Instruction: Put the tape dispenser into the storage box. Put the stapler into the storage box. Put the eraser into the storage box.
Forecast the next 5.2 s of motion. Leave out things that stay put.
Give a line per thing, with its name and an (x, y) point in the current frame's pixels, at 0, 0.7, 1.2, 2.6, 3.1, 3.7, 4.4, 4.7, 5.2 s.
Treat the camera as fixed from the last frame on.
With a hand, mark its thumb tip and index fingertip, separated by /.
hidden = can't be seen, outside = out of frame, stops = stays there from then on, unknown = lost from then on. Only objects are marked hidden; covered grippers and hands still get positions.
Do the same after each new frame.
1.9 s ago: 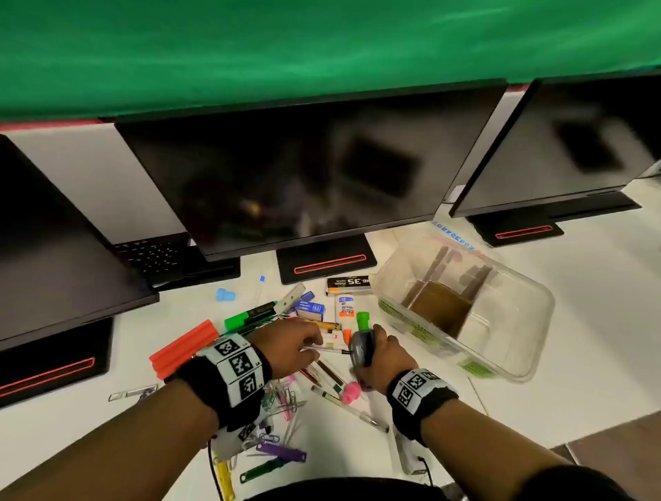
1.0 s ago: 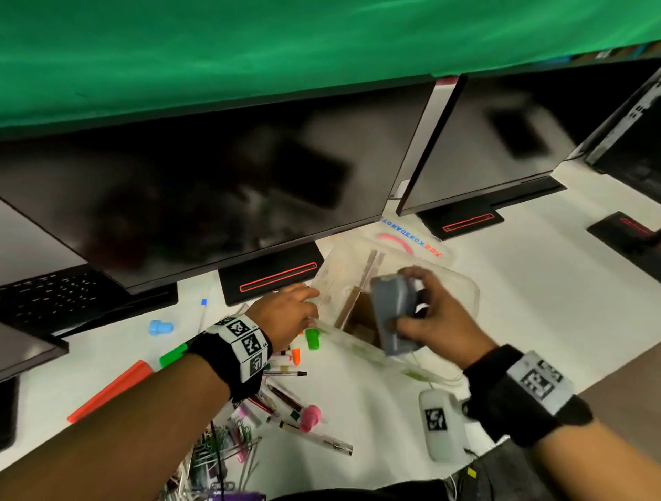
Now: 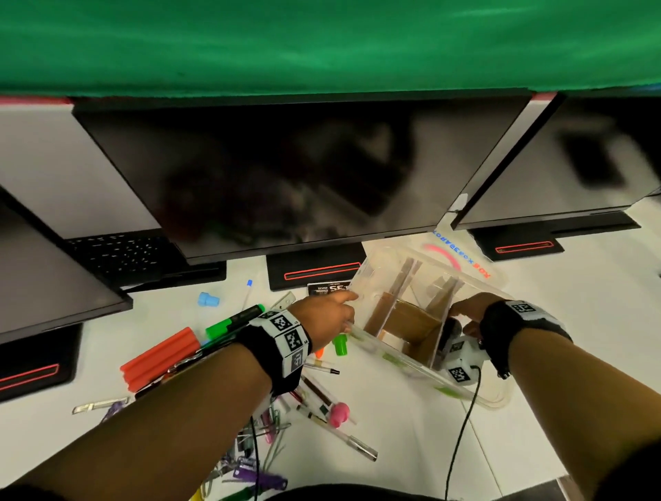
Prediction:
clear plastic storage box with dividers: (426, 318) (430, 319) (432, 317) (426, 320) (423, 318) (428, 316) (425, 313) (428, 315) (433, 329)
red stapler: (160, 358) (173, 351) (182, 346) (504, 338) (484, 337) (500, 334) stops
black and white No. 35 staple box: (329, 288) (329, 288) (329, 288) (329, 288) (329, 288) (334, 288) (339, 281) (334, 259) (442, 321)
left hand: (347, 320)/(360, 311) (209, 325)/(216, 309) (185, 360)/(181, 331) (354, 326)/(360, 323) (356, 324)/(361, 323) (327, 293)/(331, 285) (334, 295)/(331, 274) (324, 272)/(320, 241) (382, 331)/(399, 292)
right hand: (446, 317)/(449, 327) (374, 343)/(368, 332) (373, 343)/(369, 335) (499, 326)/(514, 335) (473, 320)/(490, 323) (423, 375)/(413, 365) (422, 372)/(421, 369) (420, 371)/(425, 369) (467, 311)/(470, 309)

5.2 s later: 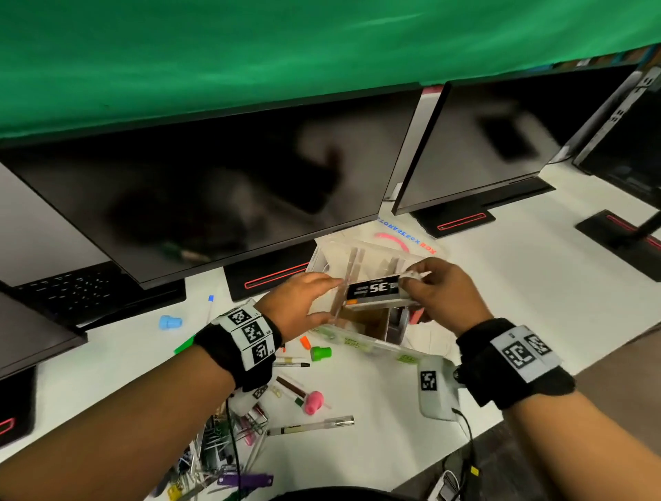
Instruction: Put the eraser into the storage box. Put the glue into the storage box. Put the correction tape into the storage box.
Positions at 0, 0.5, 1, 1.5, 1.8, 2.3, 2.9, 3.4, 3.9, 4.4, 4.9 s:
clear plastic storage box with dividers: (377, 302) (375, 299) (376, 299) (376, 295) (377, 295) (377, 292) (383, 285) (379, 296) stops
black and white No. 35 staple box: (380, 291) (397, 297) (414, 303) (430, 308) stops
white glue bottle with orange cap: (304, 340) (304, 340) (304, 340) (304, 340) (297, 341) (280, 296) (343, 310) (415, 310) hidden hidden hidden
left hand: (335, 314)/(345, 276) (314, 315)/(325, 313) (291, 299)/(300, 291) (291, 333)/(297, 310) (300, 326)/(298, 314) (279, 301)/(286, 284) (358, 322)/(354, 269) (330, 325)/(339, 315) (322, 325)/(337, 320) (253, 323)/(266, 310) (215, 328)/(227, 318)
right hand: (401, 279)/(405, 278) (417, 314)/(424, 304) (415, 308)/(428, 288) (396, 349)/(391, 341) (397, 349)/(393, 346) (395, 348)/(391, 344) (342, 302)/(344, 294) (423, 289)/(420, 291) (400, 321)/(394, 325) (382, 350)/(383, 344) (385, 346)/(388, 345)

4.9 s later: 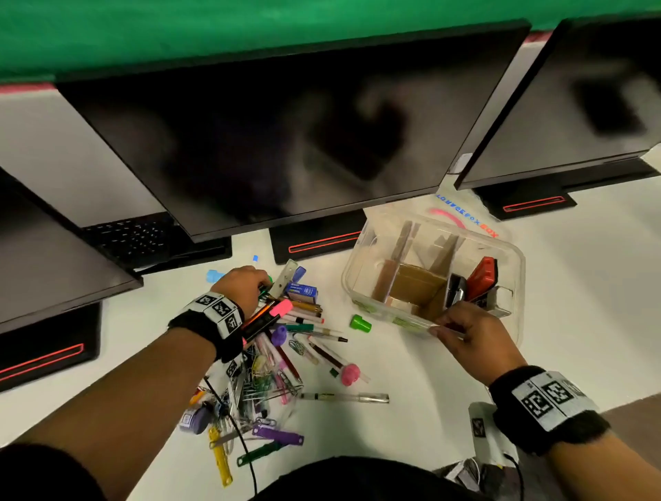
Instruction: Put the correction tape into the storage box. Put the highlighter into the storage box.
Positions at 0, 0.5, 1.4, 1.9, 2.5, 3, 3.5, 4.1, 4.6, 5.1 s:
clear plastic storage box with dividers: (434, 277) (427, 273) (423, 272) (434, 271) (434, 271) (422, 270) (420, 269) (412, 271) (419, 280) (418, 280)
small blue and silver stapler: (287, 278) (287, 278) (293, 267) (311, 245) (421, 259) (444, 288) (446, 281) (440, 290) stops
left hand: (258, 288)/(269, 280) (262, 311)/(264, 301) (293, 262)/(282, 258) (313, 237)/(303, 236) (411, 249)/(406, 253) (347, 264)/(350, 231) (346, 262)/(350, 229) (340, 267)/(348, 242) (203, 333)/(227, 327) (181, 428)/(193, 414)
right hand: (433, 331)/(436, 331) (420, 319)/(424, 322) (424, 326)/(424, 327) (416, 297)/(410, 293) (407, 269)/(416, 263) (436, 273)/(448, 269) (447, 273)/(448, 279) (439, 252)/(437, 244) (365, 311)/(360, 298) (358, 304)/(355, 296)

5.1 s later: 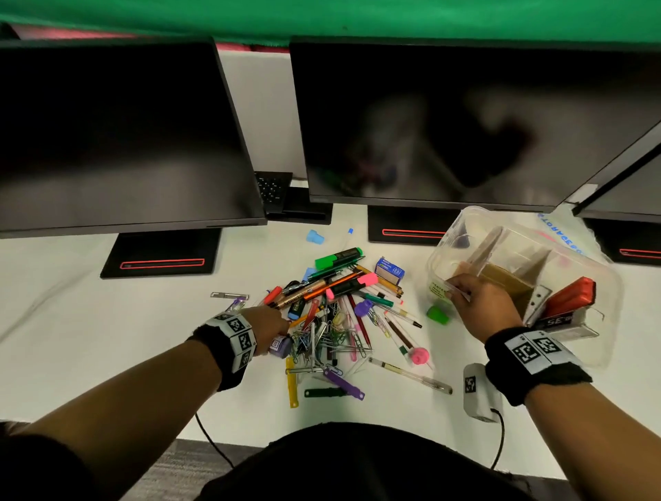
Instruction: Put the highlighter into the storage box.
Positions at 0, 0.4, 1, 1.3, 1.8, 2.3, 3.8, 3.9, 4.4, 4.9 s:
clear plastic storage box with dividers: (524, 284) (522, 287) (530, 283) (530, 283) (519, 283) (524, 283) (522, 279) (523, 280) (539, 276) (539, 276)
small purple ink bottle: (279, 346) (298, 326) (428, 288) (499, 280) (562, 320) hidden hidden hidden hidden hidden
small blue and white box: (389, 271) (389, 271) (389, 271) (389, 271) (389, 271) (389, 271) (389, 271) (396, 273) (421, 263) (507, 253)
left hand: (270, 347)/(279, 340) (293, 331)/(299, 319) (421, 280)/(429, 273) (464, 279)/(477, 258) (447, 285)/(452, 291) (429, 279)/(451, 289) (391, 274)/(399, 260) (392, 273)/(394, 267) (419, 258)/(430, 256) (464, 273)/(474, 249)
right hand: (451, 292)/(448, 285) (451, 295)/(447, 288) (425, 308)/(435, 277) (481, 293)/(489, 274) (556, 330)/(553, 328) (545, 321)/(544, 323) (480, 311)/(477, 312) (480, 311)/(476, 309) (468, 278)/(477, 260) (512, 262)/(516, 260)

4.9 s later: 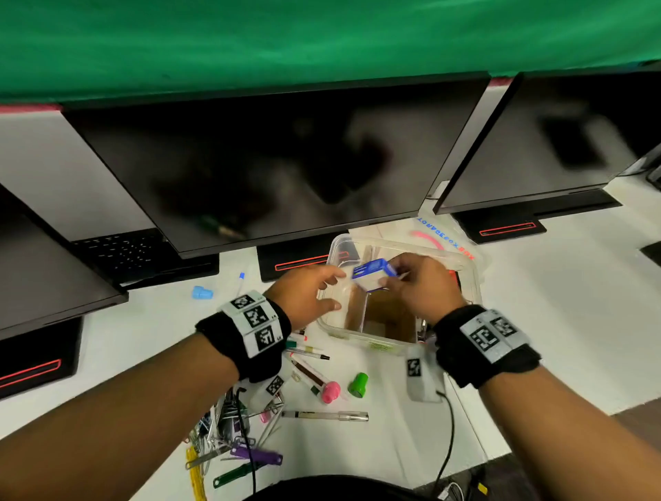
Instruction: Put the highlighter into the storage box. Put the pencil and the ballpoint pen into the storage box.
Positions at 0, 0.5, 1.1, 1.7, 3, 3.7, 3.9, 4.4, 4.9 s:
small blue and white box: (374, 274) hidden hidden hidden (422, 279) stops
small green stamp: (358, 385) (358, 385) (358, 385) (358, 385) (358, 385) (336, 382) (330, 384) (316, 372) hidden
left hand: (341, 304)/(347, 276) (329, 334)/(341, 334) (326, 335)/(342, 332) (329, 337)/(342, 333) (283, 315)/(297, 305) (269, 361)/(288, 344) (268, 369)/(285, 355) (209, 352)/(228, 353) (198, 380)/(207, 380)
right hand: (381, 280)/(384, 278) (435, 269)/(441, 265) (423, 293)/(427, 285) (419, 289)/(421, 279) (335, 366)/(328, 363) (360, 378)/(342, 361) (342, 384)/(327, 374) (317, 415)/(308, 386) (323, 383)/(325, 376)

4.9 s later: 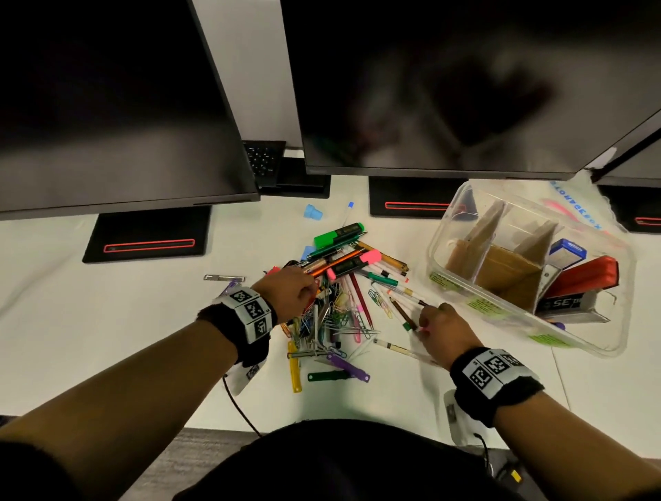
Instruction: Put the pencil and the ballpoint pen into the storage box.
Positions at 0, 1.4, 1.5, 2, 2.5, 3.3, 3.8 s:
clear plastic storage box with dividers: (529, 267) (529, 267) (529, 267) (527, 261) (511, 260) (502, 253) (502, 253)
clear ballpoint pen: (408, 352) (408, 352) (408, 352) (408, 352) (408, 352) (391, 344) (386, 295)
left hand: (310, 288)/(315, 290) (381, 295)/(367, 280) (387, 288)/(372, 273) (502, 280)/(515, 276) (394, 236)/(409, 240) (223, 285)/(238, 280) (220, 296)/(225, 290)
right hand: (420, 326)/(420, 320) (486, 280)/(480, 286) (487, 281)/(480, 286) (517, 312)/(509, 316) (489, 298)/(486, 284) (398, 356)/(392, 347) (397, 315)/(387, 313)

